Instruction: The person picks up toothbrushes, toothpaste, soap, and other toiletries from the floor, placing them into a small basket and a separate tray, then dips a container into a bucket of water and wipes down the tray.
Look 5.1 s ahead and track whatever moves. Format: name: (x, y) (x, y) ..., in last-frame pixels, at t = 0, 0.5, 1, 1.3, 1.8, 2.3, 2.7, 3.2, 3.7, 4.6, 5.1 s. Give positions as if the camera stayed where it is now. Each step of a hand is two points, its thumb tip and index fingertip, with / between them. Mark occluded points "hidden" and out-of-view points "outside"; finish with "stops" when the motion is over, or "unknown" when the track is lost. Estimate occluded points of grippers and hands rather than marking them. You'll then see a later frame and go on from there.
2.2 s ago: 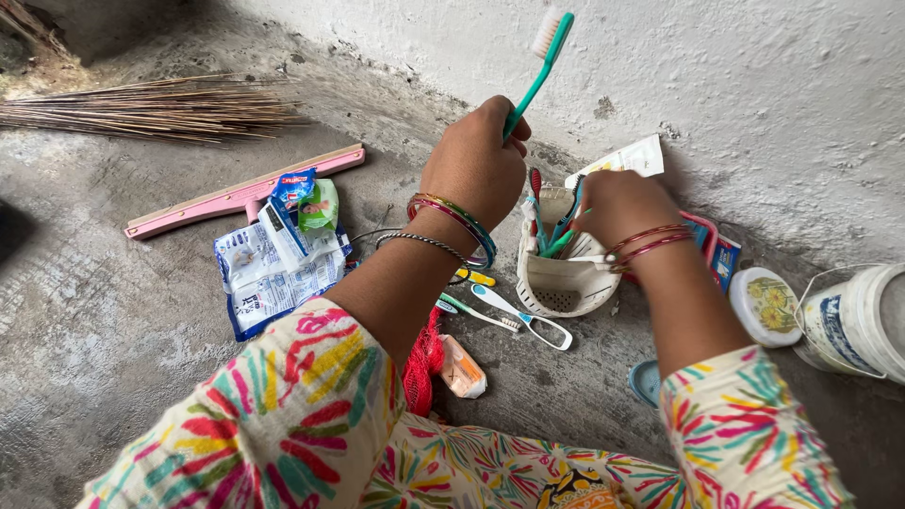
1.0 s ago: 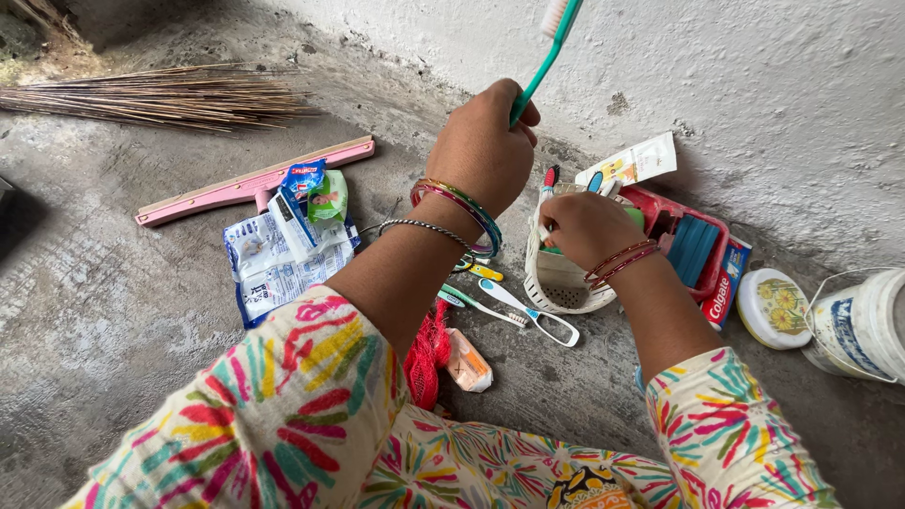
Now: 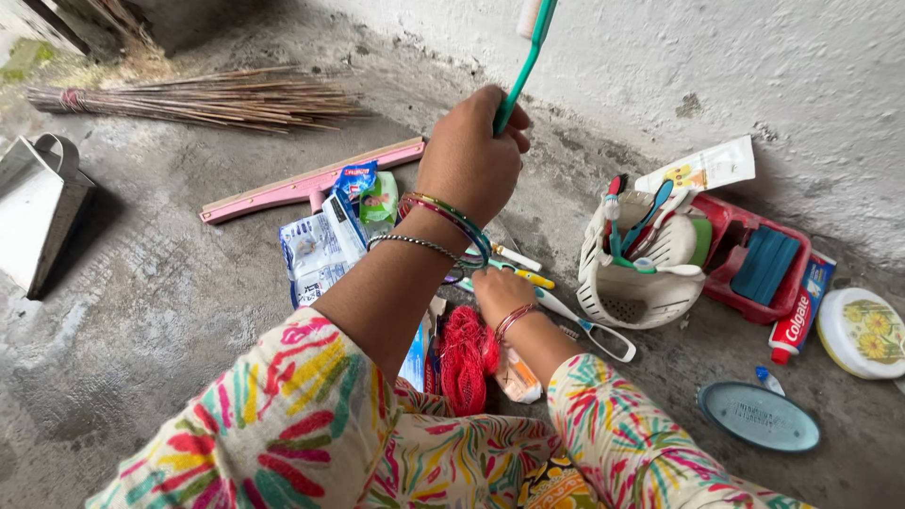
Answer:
teal toothbrush with large head: (520, 78) (515, 76) (499, 78) (543, 83) (609, 138) (612, 135) (613, 138) (613, 139) (604, 136) (554, 138) (555, 116)
purple toothbrush: (452, 277) (472, 286) (519, 107) (554, 98) (665, 191) (670, 240) (649, 256) (648, 271) (658, 268) stops
light green and white toothbrush: (545, 325) (545, 325) (545, 325) (545, 325) (545, 325) (545, 325) (545, 325) (545, 325) (545, 325) (508, 304) (525, 263)
left hand: (497, 136)/(517, 129) (495, 128)/(516, 123) (529, 133)/(493, 134) (543, 135)/(540, 139) (596, 181)/(584, 187) (597, 175)/(582, 178) (596, 179)/(581, 182) (595, 179)/(579, 183) (593, 176)/(574, 180) (544, 178)/(529, 177) (544, 160)/(535, 166)
right hand: (484, 287)/(483, 284) (487, 297)/(494, 293) (514, 190)/(516, 189) (572, 154)/(572, 148) (733, 128)/(737, 114) (685, 212)/(704, 204) (649, 234)/(664, 231) (646, 256)/(658, 249) (638, 232)/(657, 236) (540, 312)/(537, 308) (540, 236)/(546, 241)

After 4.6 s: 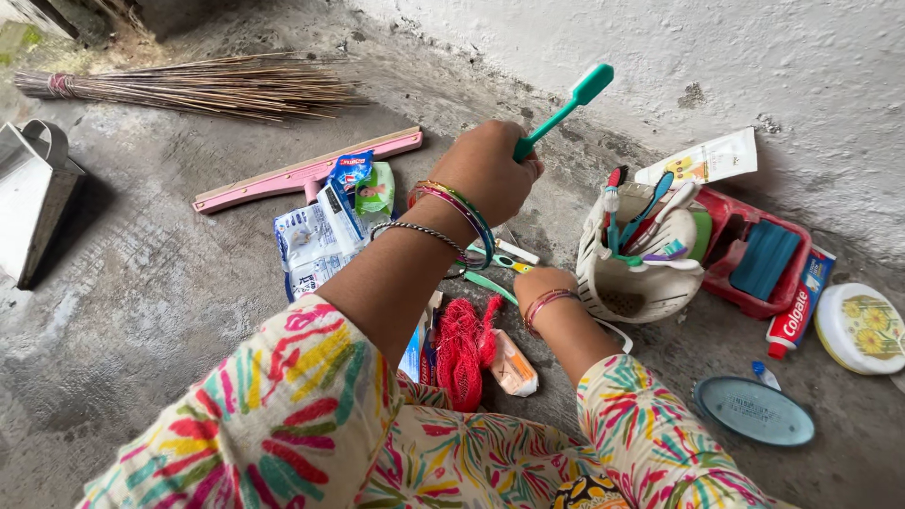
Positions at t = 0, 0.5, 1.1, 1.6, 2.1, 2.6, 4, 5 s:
teal toothbrush with large head: (552, 122) (552, 99) (578, 89) (584, 93) (584, 98) (592, 97) (538, 104) (614, 38)
light green and white toothbrush: (503, 293) (522, 248) (664, 231) (636, 245) (622, 245) (627, 234) hidden hidden
yellow, green and white toothbrush: (508, 263) (508, 263) (508, 263) (508, 263) (508, 263) (508, 263) hidden (672, 148)
left hand: (542, 162)/(526, 162) (542, 144)/(532, 151) (567, 133)/(553, 136) (573, 137)/(561, 143) (573, 140)/(562, 149) (574, 140)/(570, 149) (533, 145)/(522, 148) (606, 78)/(591, 93)
right hand: (535, 301)/(532, 297) (536, 223)/(542, 228) (671, 196)/(677, 187) (628, 230)/(633, 216) (601, 225)/(612, 205) (613, 215)/(624, 204) (475, 250)/(472, 249) (688, 130)/(704, 99)

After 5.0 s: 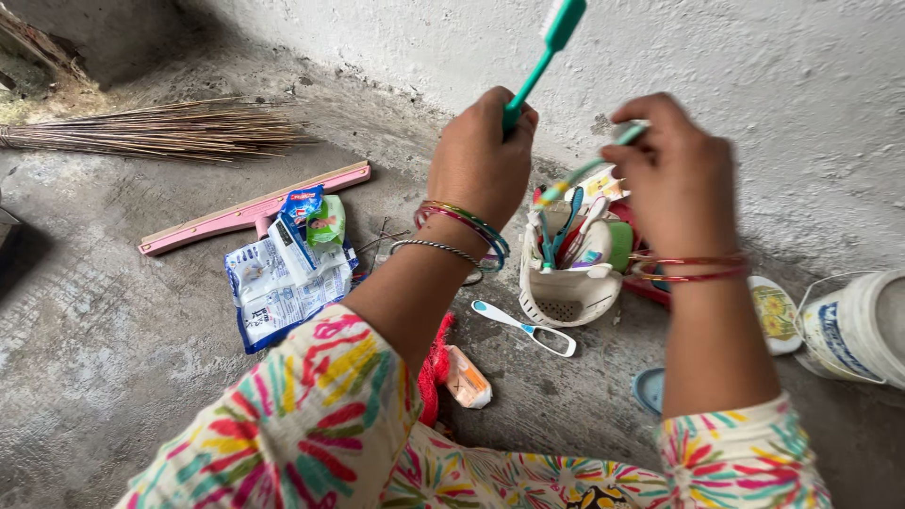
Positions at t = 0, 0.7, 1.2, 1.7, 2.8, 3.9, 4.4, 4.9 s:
teal toothbrush with large head: (534, 78) (586, 107) (581, 110) (583, 122) (620, 192) (573, 257) hidden hidden
yellow, green and white toothbrush: (583, 170) (572, 263) (562, 268) (550, 268) hidden hidden hidden hidden
yellow-necked toothbrush with white handle: (471, 270) (471, 270) (471, 270) (471, 270) (471, 270) hidden hidden (431, 266)
left hand: (531, 111)/(520, 124) (577, 141)/(560, 148) (571, 145)/(557, 153) (569, 155)/(559, 162) (582, 257)/(572, 198) (566, 218)/(548, 190) (474, 166)/(462, 145) (458, 168)/(446, 151)
right hand: (605, 154)/(615, 127) (586, 245)/(575, 246) (573, 253)/(572, 254) (571, 264)/(567, 262) (665, 180)/(656, 156) (588, 233)/(593, 235) (436, 252)/(427, 243) (448, 271)/(446, 270)

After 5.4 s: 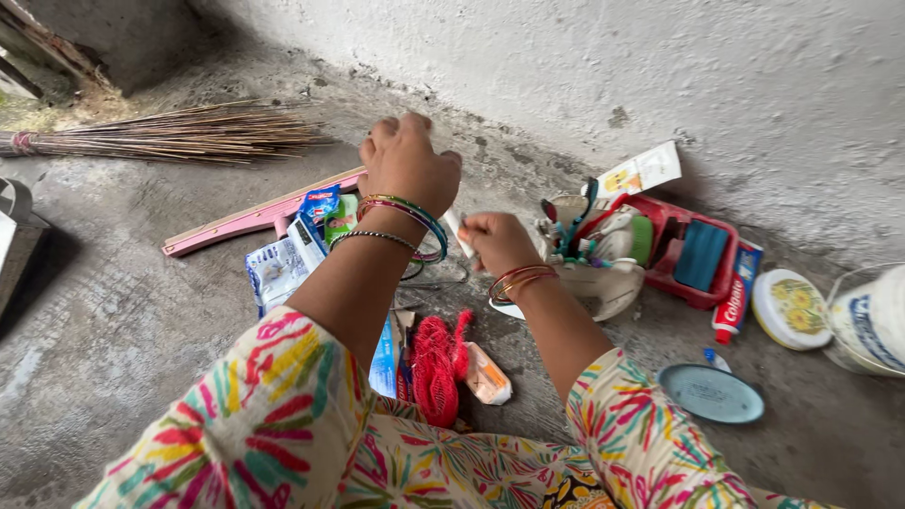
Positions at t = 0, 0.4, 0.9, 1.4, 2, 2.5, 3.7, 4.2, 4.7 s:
yellow-necked toothbrush with white handle: (457, 230) (494, 120) (623, 172) (650, 174) (665, 200) (654, 193) (648, 178) (596, 205) (557, 222)
left hand: (455, 162)/(424, 128) (508, 136)/(496, 130) (593, 201)/(597, 189) (595, 190)/(615, 185) (652, 214)/(645, 206) (640, 206)/(634, 200) (608, 215)/(599, 180) (566, 190)/(552, 155) (516, 191)/(498, 159)
right hand: (460, 232)/(456, 234) (503, 196)/(489, 190) (664, 164)/(656, 134) (672, 168)/(666, 169) (711, 199)/(690, 164) (706, 195)/(681, 168) (694, 164)/(702, 136) (621, 179)/(619, 159) (558, 197)/(565, 192)

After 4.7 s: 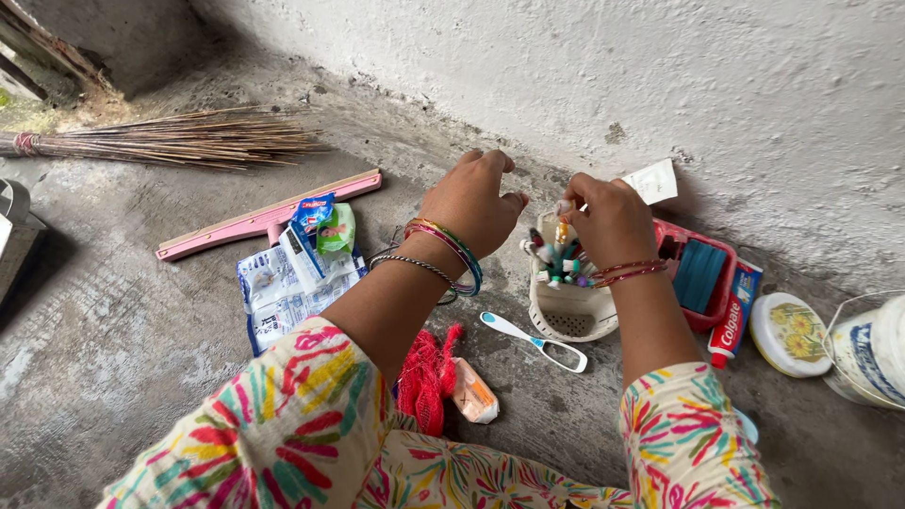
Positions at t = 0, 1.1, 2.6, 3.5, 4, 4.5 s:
white and blue tongue cleaner: (536, 342) (490, 325) (591, 186) (689, 199) (619, 240) (601, 248)
left hand: (523, 201)/(506, 169) (483, 197)/(468, 170) (509, 179)/(514, 171) (550, 208)/(534, 203) (541, 193)/(525, 189) (525, 198)/(512, 194)
right hand: (565, 208)/(572, 204) (469, 301)/(468, 291) (673, 200)/(671, 196) (738, 168)/(744, 152) (646, 202)/(653, 184) (613, 254)/(618, 245)

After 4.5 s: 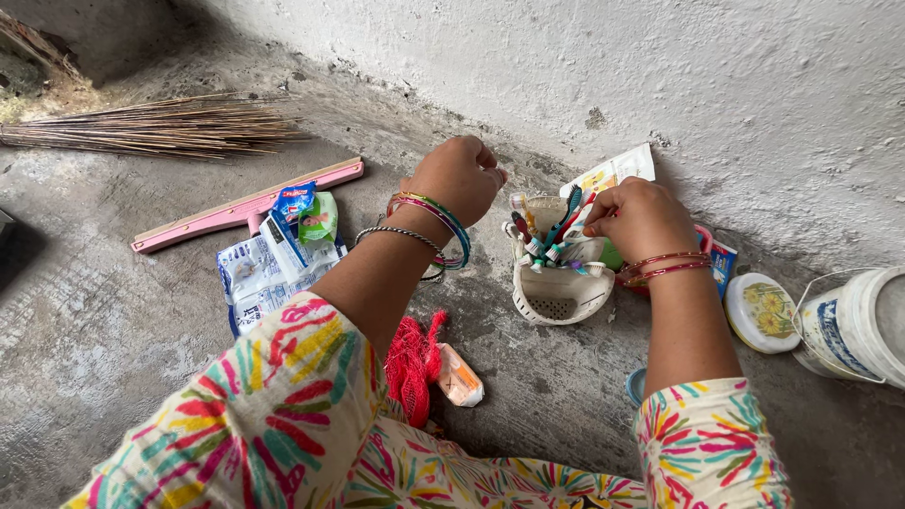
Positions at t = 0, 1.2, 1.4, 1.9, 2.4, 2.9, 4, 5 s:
white and blue tongue cleaner: (577, 226) (590, 217) (592, 216) hidden hidden hidden hidden hidden
left hand: (501, 177)/(488, 174) (524, 242)/(521, 230) (521, 258)/(538, 243) (533, 249)/(552, 231) (517, 236)/(514, 227) (515, 236)/(527, 225) (464, 208)/(488, 200) (401, 183)/(413, 172)
right hand: (589, 232)/(594, 223) (607, 208)/(588, 197) (610, 201)/(594, 194) (585, 241)/(584, 231) (558, 244)/(549, 246) (563, 208)/(554, 206) (590, 179)/(585, 175) (440, 277)/(442, 276)

